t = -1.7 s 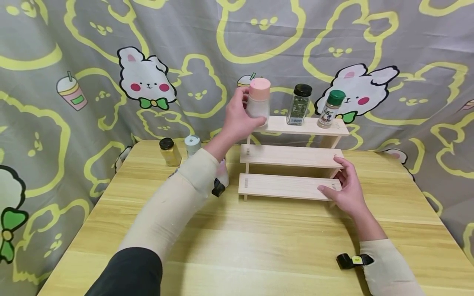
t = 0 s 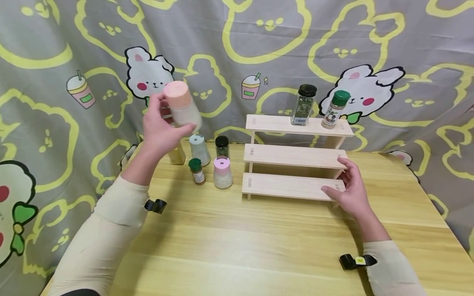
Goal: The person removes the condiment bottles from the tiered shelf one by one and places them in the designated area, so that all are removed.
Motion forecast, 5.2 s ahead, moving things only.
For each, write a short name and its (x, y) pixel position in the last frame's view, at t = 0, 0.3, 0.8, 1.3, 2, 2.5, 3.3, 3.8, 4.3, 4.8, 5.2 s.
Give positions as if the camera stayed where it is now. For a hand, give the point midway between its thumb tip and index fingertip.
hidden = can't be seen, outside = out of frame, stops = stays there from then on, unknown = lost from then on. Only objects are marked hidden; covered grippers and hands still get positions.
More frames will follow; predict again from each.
frosted shaker with peach-pink cap: (183, 108) (167, 116) (158, 127) (156, 141) (162, 156) (170, 162) (172, 168) (171, 168) (176, 170) stops
left hand: (183, 109) (166, 116) (158, 128) (155, 143) (160, 158) (167, 164) (168, 169) (166, 167) (161, 158) (159, 144) (171, 128)

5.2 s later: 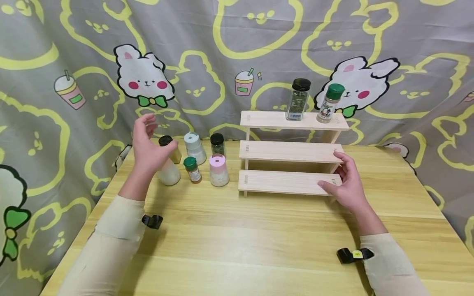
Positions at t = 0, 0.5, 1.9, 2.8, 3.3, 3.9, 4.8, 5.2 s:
square glass herb jar with black lid: (298, 99) (298, 99) (298, 99) (298, 98) (298, 97) (298, 97) (292, 91) (278, 88)
left hand: (163, 127) (194, 107) (277, 97) (299, 97) (300, 96) (300, 97) (293, 92) (279, 88)

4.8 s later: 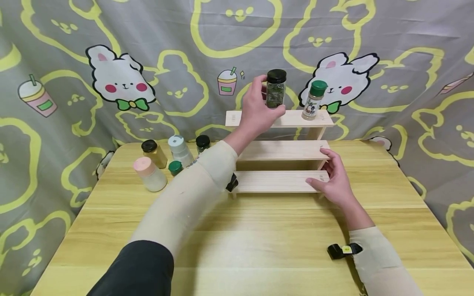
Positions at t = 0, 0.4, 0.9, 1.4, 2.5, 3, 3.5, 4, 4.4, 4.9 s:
square glass herb jar with black lid: (276, 90) (261, 86) (238, 82) (222, 84) (170, 106) (150, 122) (136, 140) (129, 157) (129, 170) (130, 183)
left hand: (276, 90) (262, 86) (240, 82) (222, 85) (172, 106) (151, 122) (135, 138) (128, 156) (127, 170) (129, 185)

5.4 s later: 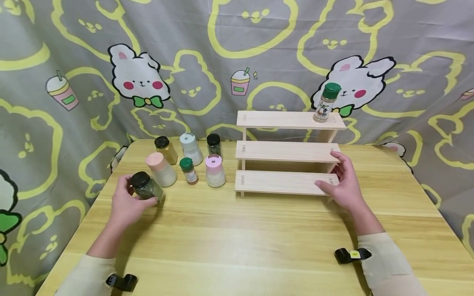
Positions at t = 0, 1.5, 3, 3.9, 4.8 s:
square glass herb jar with black lid: (147, 188) (149, 196) stops
left hand: (145, 190) (147, 198) (151, 146) (186, 127) (230, 108)

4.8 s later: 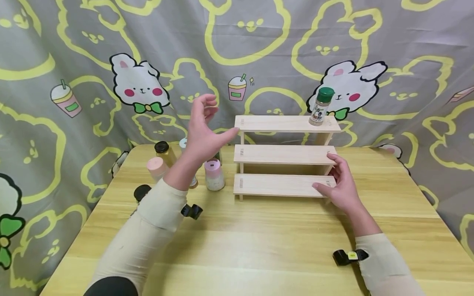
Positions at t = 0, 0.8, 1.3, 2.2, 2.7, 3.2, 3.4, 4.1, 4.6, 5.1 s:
green-capped spice bottle with white label: (321, 107) (321, 107) (321, 107) (321, 107) (321, 107) (321, 103) (321, 103) (310, 101) (299, 94) (283, 91)
left hand: (226, 112) (267, 105) (284, 105) (310, 106) (318, 104) (324, 102) (323, 102) (313, 100) (300, 94) (284, 90)

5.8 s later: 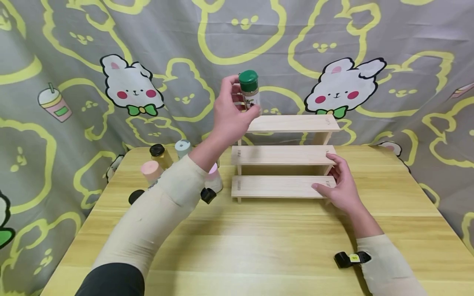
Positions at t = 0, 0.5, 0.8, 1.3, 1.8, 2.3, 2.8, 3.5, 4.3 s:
green-capped spice bottle with white label: (251, 91) (232, 96) (219, 101) (206, 117) (192, 137) (184, 158) (180, 174) (180, 187) (182, 198)
left hand: (253, 92) (233, 98) (221, 101) (207, 116) (194, 136) (185, 158) (182, 176) (180, 188) (182, 199)

